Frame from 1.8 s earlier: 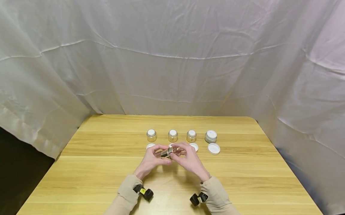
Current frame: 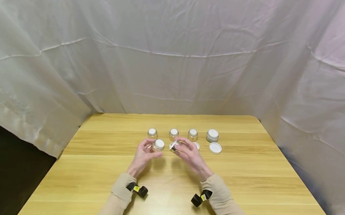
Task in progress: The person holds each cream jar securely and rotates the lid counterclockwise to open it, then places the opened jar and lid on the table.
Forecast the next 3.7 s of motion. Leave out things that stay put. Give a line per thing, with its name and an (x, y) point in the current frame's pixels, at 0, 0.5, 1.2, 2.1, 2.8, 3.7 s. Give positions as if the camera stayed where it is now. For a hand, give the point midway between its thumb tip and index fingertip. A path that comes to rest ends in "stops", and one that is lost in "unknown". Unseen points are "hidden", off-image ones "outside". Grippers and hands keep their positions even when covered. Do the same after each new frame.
small glass cream jar: (158, 146) (143, 140) (121, 135) (115, 136) (119, 136) (127, 134)
silver jar lid with white lining: (174, 146) (162, 152) (136, 150) (129, 149) stops
left hand: (160, 148) (144, 143) (123, 136) (117, 137) (122, 136) (130, 133)
right hand: (176, 144) (164, 150) (137, 155) (131, 152) (132, 155) (161, 161)

